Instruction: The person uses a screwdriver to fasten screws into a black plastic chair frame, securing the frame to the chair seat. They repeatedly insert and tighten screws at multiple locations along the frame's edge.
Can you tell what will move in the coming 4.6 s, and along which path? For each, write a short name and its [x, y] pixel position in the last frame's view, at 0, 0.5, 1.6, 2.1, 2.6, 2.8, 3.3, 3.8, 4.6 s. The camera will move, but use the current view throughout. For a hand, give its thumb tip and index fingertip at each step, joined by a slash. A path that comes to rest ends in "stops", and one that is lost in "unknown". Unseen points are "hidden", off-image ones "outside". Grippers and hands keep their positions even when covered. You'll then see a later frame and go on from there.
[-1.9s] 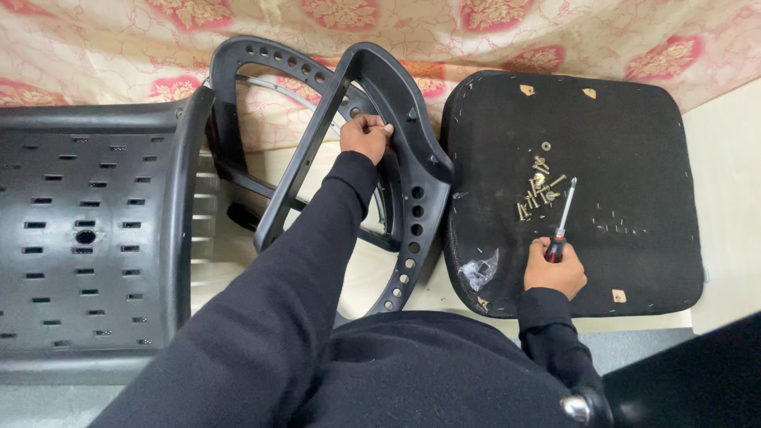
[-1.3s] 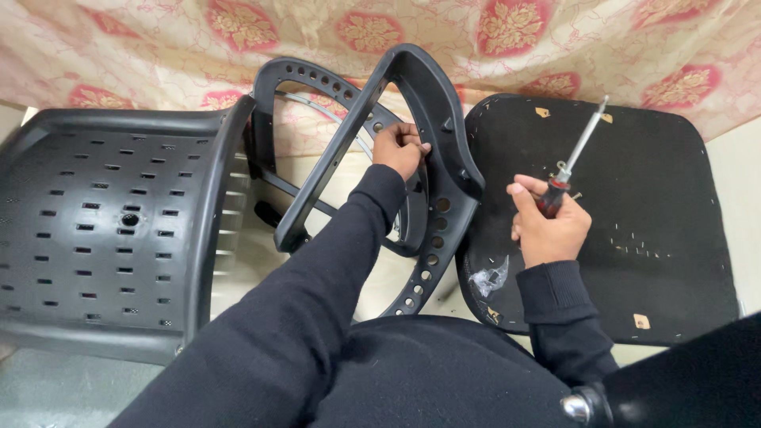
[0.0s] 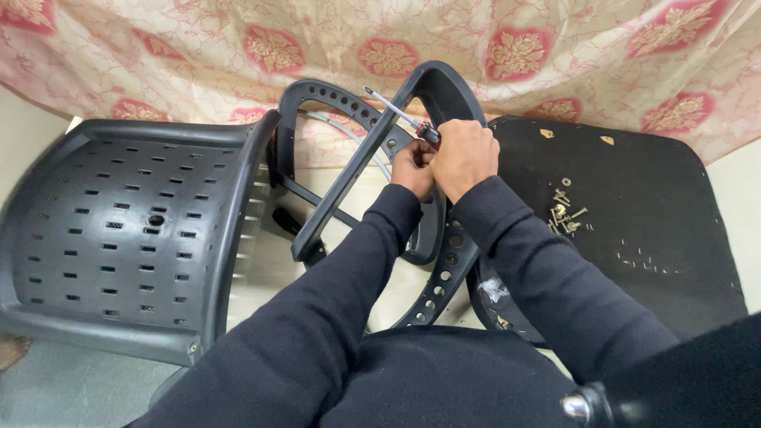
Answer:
screwdriver with black and red handle: [417, 127] [415, 125] [407, 126] [405, 129] [408, 129] [409, 131] [410, 135] [417, 134] [495, 140]
black plastic chair armrest frame: [466, 114] [460, 110] [456, 179] [453, 182] [457, 185] [457, 186] [457, 185] [459, 187] [447, 177]
left hand: [443, 157]/[437, 154] [443, 158]/[437, 154] [438, 165]/[437, 152] [435, 165]/[438, 152] [447, 166]/[441, 156] [451, 166]/[444, 156] [435, 160]/[441, 144] [439, 158]/[443, 148] [423, 163]/[423, 158]
right hand: [439, 147]/[443, 142] [431, 152]/[445, 141] [438, 140]/[440, 130] [436, 136]/[438, 130] [432, 147]/[443, 133] [434, 142]/[442, 132] [439, 142]/[440, 135] [445, 144]/[439, 129] [500, 142]/[513, 127]

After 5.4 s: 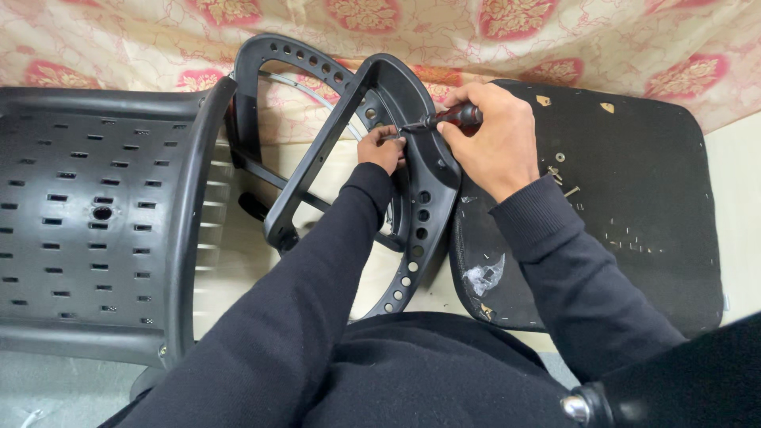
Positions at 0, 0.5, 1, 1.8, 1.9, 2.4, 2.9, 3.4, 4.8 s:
screwdriver with black and red handle: [440, 119] [438, 120] [437, 117] [420, 117] [424, 105] [409, 126] [406, 125] [413, 111] [415, 114]
right hand: [445, 127]/[456, 104] [442, 127]/[450, 102] [439, 123]/[450, 98] [413, 99]/[440, 83] [424, 110]/[437, 67] [399, 111]/[434, 102] [404, 109]/[439, 105] [414, 108]/[419, 86] [428, 107]/[420, 92]

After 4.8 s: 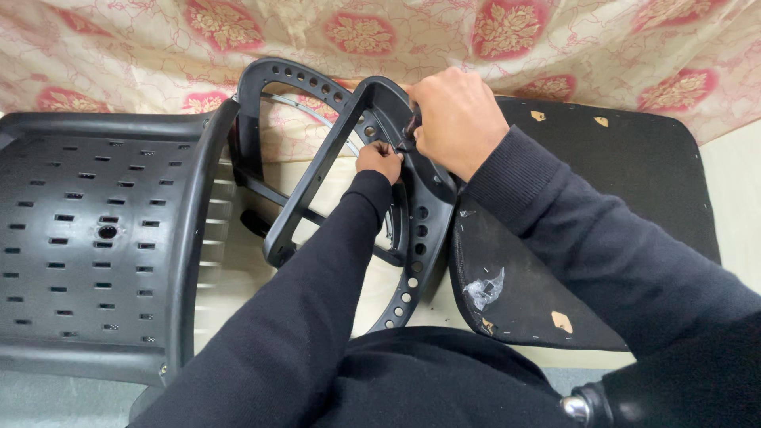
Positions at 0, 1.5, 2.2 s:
right hand: [423, 122]/[416, 108] [420, 122]/[453, 110] [421, 132]/[437, 116]

